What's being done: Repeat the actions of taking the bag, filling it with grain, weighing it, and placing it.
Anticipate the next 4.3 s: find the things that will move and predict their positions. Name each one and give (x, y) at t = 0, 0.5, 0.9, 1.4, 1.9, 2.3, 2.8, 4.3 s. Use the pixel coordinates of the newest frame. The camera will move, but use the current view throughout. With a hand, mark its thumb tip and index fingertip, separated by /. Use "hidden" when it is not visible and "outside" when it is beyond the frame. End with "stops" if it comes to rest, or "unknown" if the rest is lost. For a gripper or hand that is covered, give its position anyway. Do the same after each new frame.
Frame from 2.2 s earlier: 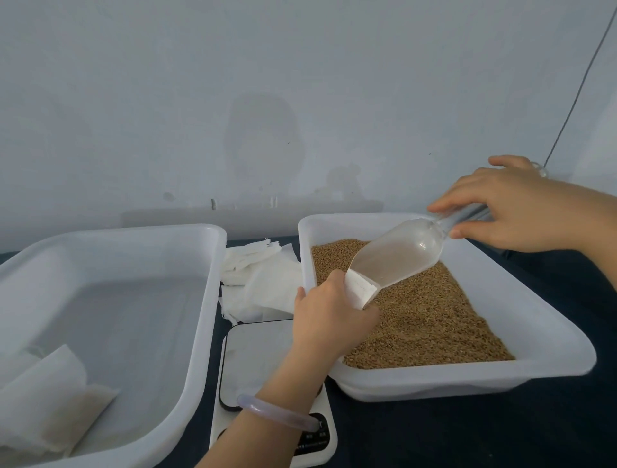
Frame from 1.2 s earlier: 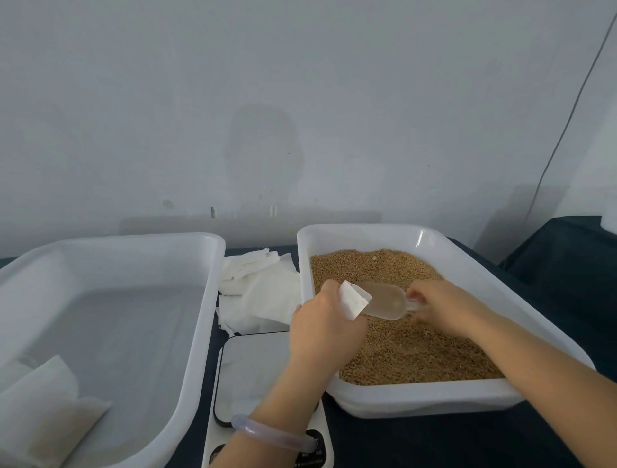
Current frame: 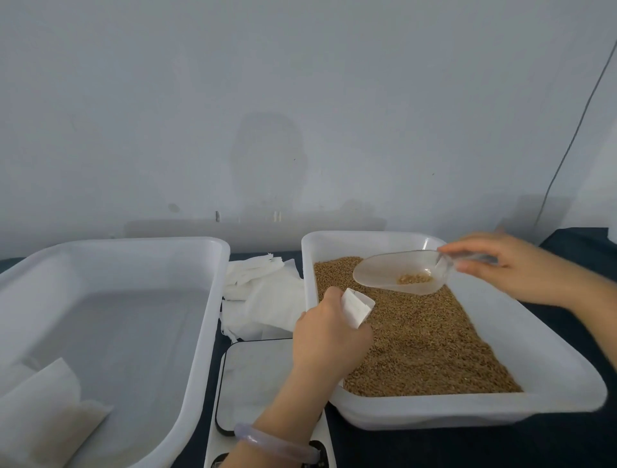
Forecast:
clear plastic scoop: (415, 271) (410, 267) (409, 261) (397, 331) (406, 344) (424, 274) (415, 266) (418, 355)
white drawstring filter bag: (357, 308) (359, 311) (358, 309) (347, 303) (345, 304) (350, 306) (355, 310) (275, 313)
left hand: (363, 317)/(348, 307) (376, 318)/(351, 301) (372, 318)/(350, 303) (355, 309)/(344, 297) (354, 309)/(343, 295) (366, 316)/(346, 299) (371, 318)/(348, 301) (304, 299)/(314, 273)
right hand: (453, 265)/(431, 251) (443, 238)/(418, 228) (443, 239)/(421, 223) (418, 337)/(407, 323) (432, 345)/(417, 333) (462, 265)/(441, 257) (451, 240)/(426, 229) (272, 317)/(273, 313)

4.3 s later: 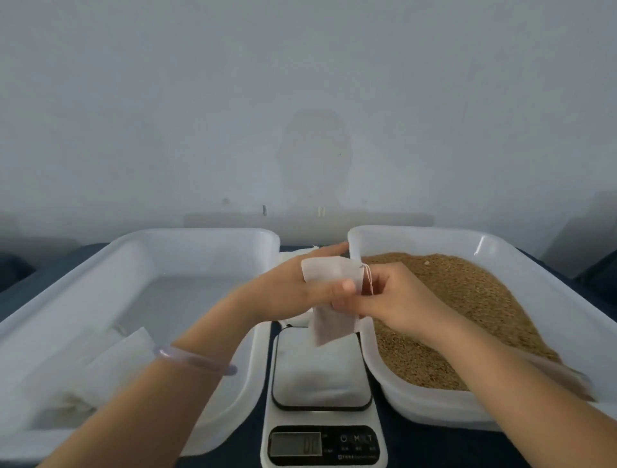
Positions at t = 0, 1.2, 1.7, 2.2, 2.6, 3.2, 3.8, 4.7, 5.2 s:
white drawstring filter bag: (333, 299) (308, 341) (314, 347) (312, 345) (313, 345) (314, 342) (296, 322) (135, 361) (135, 361)
white drawstring filter bag: (324, 285) (324, 285) (324, 285) (324, 285) (324, 285) (324, 285) (324, 285) (324, 285) (341, 291)
left hand: (362, 287)/(372, 262) (307, 326)/(291, 332) (314, 335)/(299, 337) (314, 327)/(315, 315) (313, 326)/(311, 320) (308, 309)/(309, 319) (306, 309)/(293, 303) (181, 286)/(181, 284) (322, 301)/(329, 297)
right hand: (329, 303)/(329, 299) (325, 342)/(347, 338) (321, 347)/(320, 342) (318, 335)/(311, 297) (318, 334)/(310, 297) (323, 326)/(309, 299) (300, 313)/(307, 280) (309, 290)/(311, 283) (349, 250)/(345, 259)

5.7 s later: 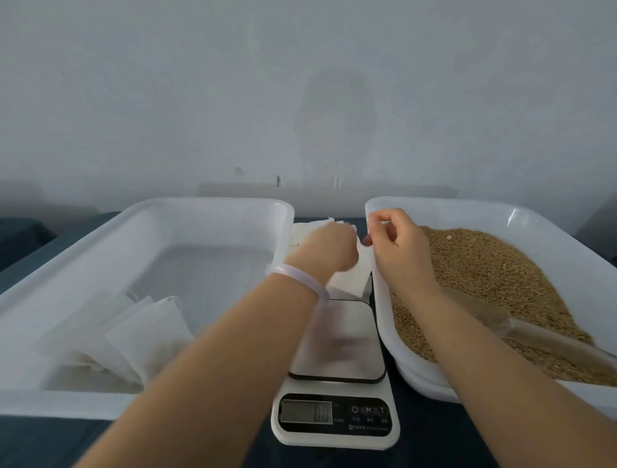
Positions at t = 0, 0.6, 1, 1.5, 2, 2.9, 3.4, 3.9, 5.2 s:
clear plastic scoop: (507, 325) (507, 325) (507, 325) (507, 325) (507, 325) (507, 325) (507, 325) (507, 325) (480, 346)
white drawstring filter bag: (351, 273) (332, 250) (317, 266) (326, 275) (341, 260) (334, 266) (320, 263) (321, 263) (363, 284)
left hand: (339, 245)/(344, 241) (334, 250)/(344, 238) (332, 254)/(320, 258) (339, 273)/(329, 261) (356, 298)/(345, 234) (351, 286)/(357, 271) (344, 277)/(340, 278) (350, 277)/(351, 265) (379, 291)/(379, 291)
right hand: (376, 221)/(369, 218) (333, 246)/(332, 229) (331, 249)/(341, 219) (350, 262)/(336, 269) (333, 263)/(337, 274) (346, 231)/(344, 241) (341, 253)/(343, 267) (477, 281)/(465, 258) (514, 366)/(507, 343)

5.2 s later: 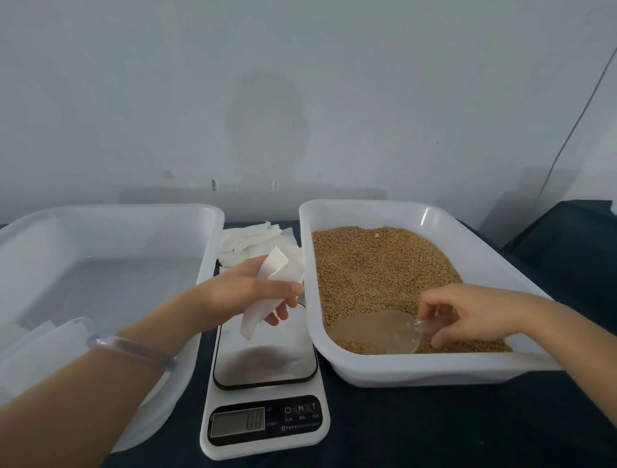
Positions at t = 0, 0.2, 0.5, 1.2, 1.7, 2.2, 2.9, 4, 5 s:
clear plastic scoop: (395, 332) (397, 333) (402, 336) (423, 298) (446, 252) (454, 242) (430, 237) (408, 312) (418, 331)
white drawstring filter bag: (269, 289) (268, 288) (270, 288) (307, 251) (354, 270) (368, 260) (377, 270) (339, 260) (262, 277)
left hand: (302, 292)/(304, 291) (302, 293)/(304, 292) (301, 294)/(302, 289) (350, 262)/(341, 238) (383, 288)/(357, 267) (401, 272)/(365, 254) (408, 283)/(365, 267) (344, 227)/(375, 246) (258, 304)/(257, 291)
right hand: (426, 346)/(419, 327) (429, 345)/(426, 325) (435, 354)/(433, 336) (463, 299)/(443, 282) (495, 252)/(466, 231) (498, 237)/(468, 220) (456, 206)/(434, 192) (434, 317)/(429, 305) (244, 289)/(258, 285)

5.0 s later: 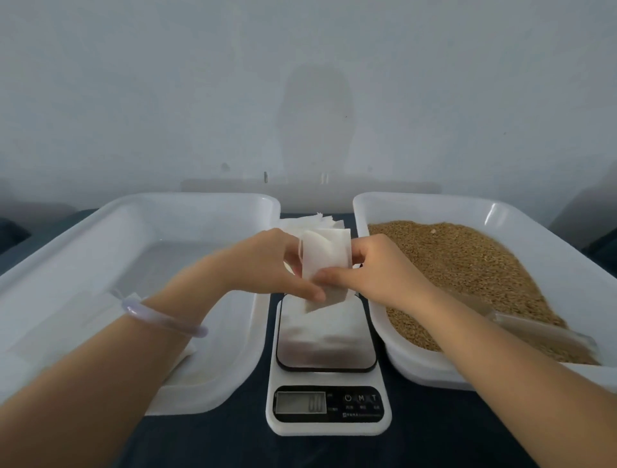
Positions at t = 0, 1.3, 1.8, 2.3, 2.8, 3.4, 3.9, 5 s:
clear plastic scoop: (496, 319) (496, 319) (496, 319) (496, 319) (496, 319) (496, 319) (469, 312) (497, 300)
white drawstring filter bag: (326, 265) (325, 296) (325, 296) (327, 300) (333, 264) (344, 258) (335, 247) (333, 242)
left hand: (322, 292)/(321, 280) (322, 299)/(330, 263) (329, 307)/(332, 269) (328, 308)/(332, 271) (341, 320)/(341, 260) (334, 299)/(337, 279) (338, 290)/(335, 271) (345, 289)/(339, 268)
right hand: (310, 276)/(321, 274) (322, 307)/(322, 266) (325, 307)/(321, 271) (325, 270)/(327, 285) (343, 236)/(335, 237) (368, 220)/(362, 223) (493, 336)/(492, 325) (529, 311)/(509, 295)

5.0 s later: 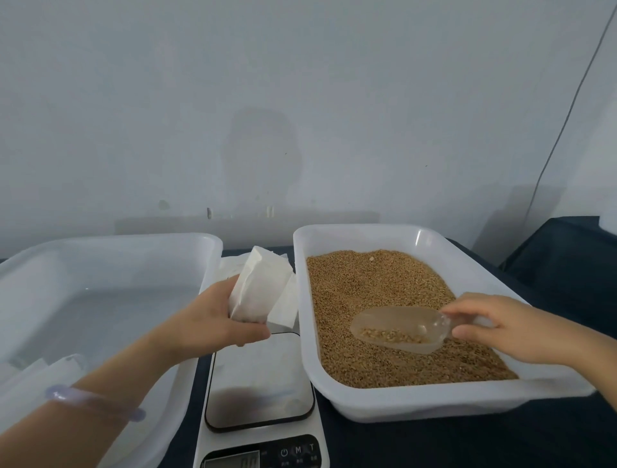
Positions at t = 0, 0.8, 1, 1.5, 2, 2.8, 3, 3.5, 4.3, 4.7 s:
clear plastic scoop: (415, 328) (458, 318) (461, 325) (459, 272) (441, 260) (431, 245) (426, 240) (432, 235) (363, 344) (363, 344)
white drawstring filter bag: (259, 285) (359, 289) (358, 291) (359, 295) (361, 296) (359, 296) (360, 294) (358, 292) (271, 288) (256, 344)
left hand: (274, 333)/(267, 312) (357, 317)/(348, 292) (357, 318)/(348, 293) (356, 320)/(347, 296) (356, 319)/(350, 295) (355, 319)/(346, 295) (356, 318)/(346, 291) (356, 317)/(344, 295) (291, 335)/(299, 316) (255, 334)/(249, 339)
right hand: (448, 332)/(430, 319) (492, 315)/(471, 298) (495, 321)/(475, 301) (509, 280)/(473, 258) (472, 251)/(456, 238) (459, 221)/(442, 209) (457, 217)/(434, 202) (466, 222)/(448, 210) (277, 298)/(283, 288) (258, 349)/(270, 340)

